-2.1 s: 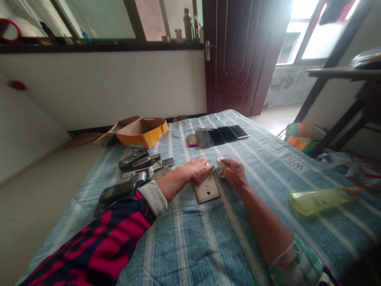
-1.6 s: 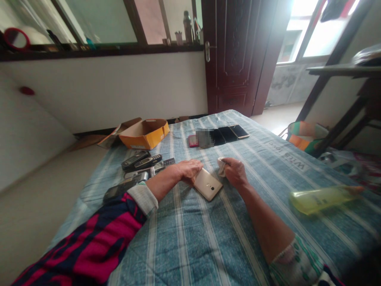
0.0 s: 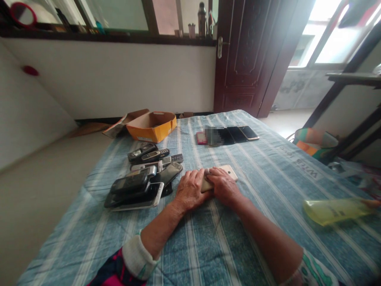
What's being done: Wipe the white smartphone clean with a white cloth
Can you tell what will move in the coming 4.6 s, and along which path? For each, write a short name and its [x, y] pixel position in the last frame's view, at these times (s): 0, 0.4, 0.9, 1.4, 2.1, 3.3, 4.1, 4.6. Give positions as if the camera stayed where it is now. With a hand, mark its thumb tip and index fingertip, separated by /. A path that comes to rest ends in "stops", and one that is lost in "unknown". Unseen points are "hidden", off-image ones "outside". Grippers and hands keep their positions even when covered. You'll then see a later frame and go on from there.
small white cloth: [208, 172] [207, 171] [225, 170] [212, 183] [222, 175] [205, 173] [202, 171] hidden
left hand: [213, 191]/[206, 172] [210, 192]/[205, 170] [210, 193]/[204, 171] [208, 197]/[205, 173] [209, 198]/[206, 173] [209, 196]/[205, 172] [209, 196]/[200, 164] [207, 197]/[199, 164]
right hand: [210, 181]/[204, 183] [210, 177]/[206, 181] [227, 177]/[221, 177] [216, 194]/[207, 187] [226, 186]/[218, 179] [205, 184]/[200, 183] [204, 180]/[200, 181] [199, 180]/[195, 178]

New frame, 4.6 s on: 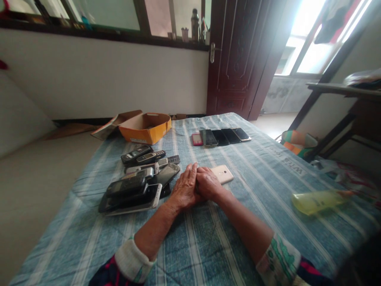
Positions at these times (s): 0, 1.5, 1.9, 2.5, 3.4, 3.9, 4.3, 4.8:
small white cloth: hidden [207, 182] [204, 186] [225, 176] [219, 176] [213, 179] [225, 160] [198, 170]
left hand: [205, 197]/[196, 165] [206, 196]/[198, 168] [204, 195]/[198, 169] [205, 196]/[198, 169] [203, 190]/[198, 179] [203, 192]/[196, 177] [203, 192]/[198, 174] [203, 189]/[200, 172]
right hand: [196, 180]/[193, 179] [211, 191]/[203, 185] [210, 196]/[201, 189] [228, 182]/[222, 183] [222, 183]/[218, 188] [216, 186]/[211, 190] [230, 166]/[222, 166] [200, 174]/[197, 177]

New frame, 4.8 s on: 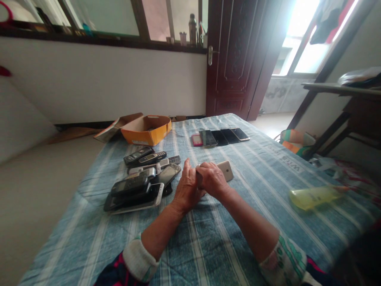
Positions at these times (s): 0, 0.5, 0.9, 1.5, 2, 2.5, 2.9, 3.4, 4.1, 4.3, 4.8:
small white cloth: [198, 169] [223, 162] [228, 166] [230, 173] [235, 166] [204, 180] [228, 170] [225, 169] [223, 169] stops
left hand: [203, 188]/[200, 171] [204, 189]/[199, 173] [203, 189]/[198, 174] [203, 190]/[198, 174] [203, 191]/[197, 176] [202, 191]/[195, 180] [203, 191]/[195, 179] [207, 192]/[196, 181] [210, 189]/[195, 184] [213, 193]/[196, 186] [214, 198]/[210, 189]
right hand: [200, 173]/[198, 176] [226, 162]/[219, 162] [229, 162]/[225, 160] [234, 172]/[231, 161] [237, 167]/[234, 160] [206, 186]/[202, 185] [233, 170]/[227, 170] [232, 170]/[226, 170] [214, 181]/[212, 182] [217, 178]/[213, 179] [225, 169]/[217, 165]

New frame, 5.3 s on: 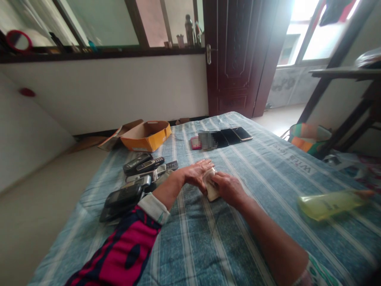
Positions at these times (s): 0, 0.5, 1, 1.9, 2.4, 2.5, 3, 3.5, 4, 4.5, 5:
small white cloth: [212, 180] [218, 181] [211, 180] [218, 177] [219, 181] [214, 185] [215, 181] [216, 178] [216, 175] [199, 190] [197, 193]
left hand: [205, 195]/[215, 167] [208, 197]/[210, 170] [212, 194]/[201, 180] [201, 201]/[199, 188] [199, 204]/[199, 186] [198, 203]/[199, 183] [196, 204]/[199, 183] [195, 204]/[198, 186] [195, 203]/[197, 188] [194, 201]/[196, 191] [196, 199]/[197, 191]
right hand: [215, 182]/[212, 185] [222, 183]/[219, 188] [212, 187]/[211, 189] [219, 185]/[217, 188] [219, 189]/[218, 191] [215, 192]/[214, 194] [217, 185]/[215, 188] [210, 183]/[204, 182] [220, 181]/[216, 183] [207, 194]/[198, 193] [205, 198]/[199, 205]

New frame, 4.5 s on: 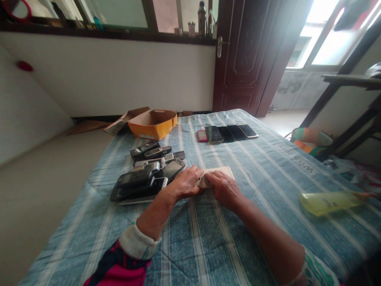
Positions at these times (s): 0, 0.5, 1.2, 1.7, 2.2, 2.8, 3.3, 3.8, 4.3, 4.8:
left hand: [200, 189]/[202, 180] [202, 188]/[203, 180] [203, 189]/[204, 179] [205, 188]/[206, 179] [205, 189]/[206, 177] [205, 188]/[204, 182] [198, 190]/[205, 176] [196, 192]/[204, 177] [198, 196]/[204, 175] [194, 194]/[204, 170]
right hand: [213, 183]/[205, 182] [211, 187]/[205, 193] [216, 194]/[213, 196] [213, 185]/[207, 188] [215, 186]/[214, 192] [206, 188]/[206, 193] [205, 190]/[203, 194] [208, 189]/[206, 194] [208, 190]/[206, 195] [194, 193]/[191, 195]

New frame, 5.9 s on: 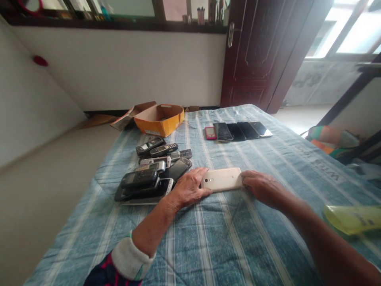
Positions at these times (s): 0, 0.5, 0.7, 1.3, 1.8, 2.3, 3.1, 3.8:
small white cloth: [241, 180] [239, 172] [237, 171] [239, 168] [243, 178] [237, 164] [230, 164] [224, 167]
right hand: [249, 183]/[248, 193] [241, 171]/[236, 172] [240, 171]/[237, 173] [241, 166]/[238, 160] [246, 179]/[239, 168] [241, 163]/[234, 160] [236, 166]/[227, 164] [230, 169]/[221, 167]

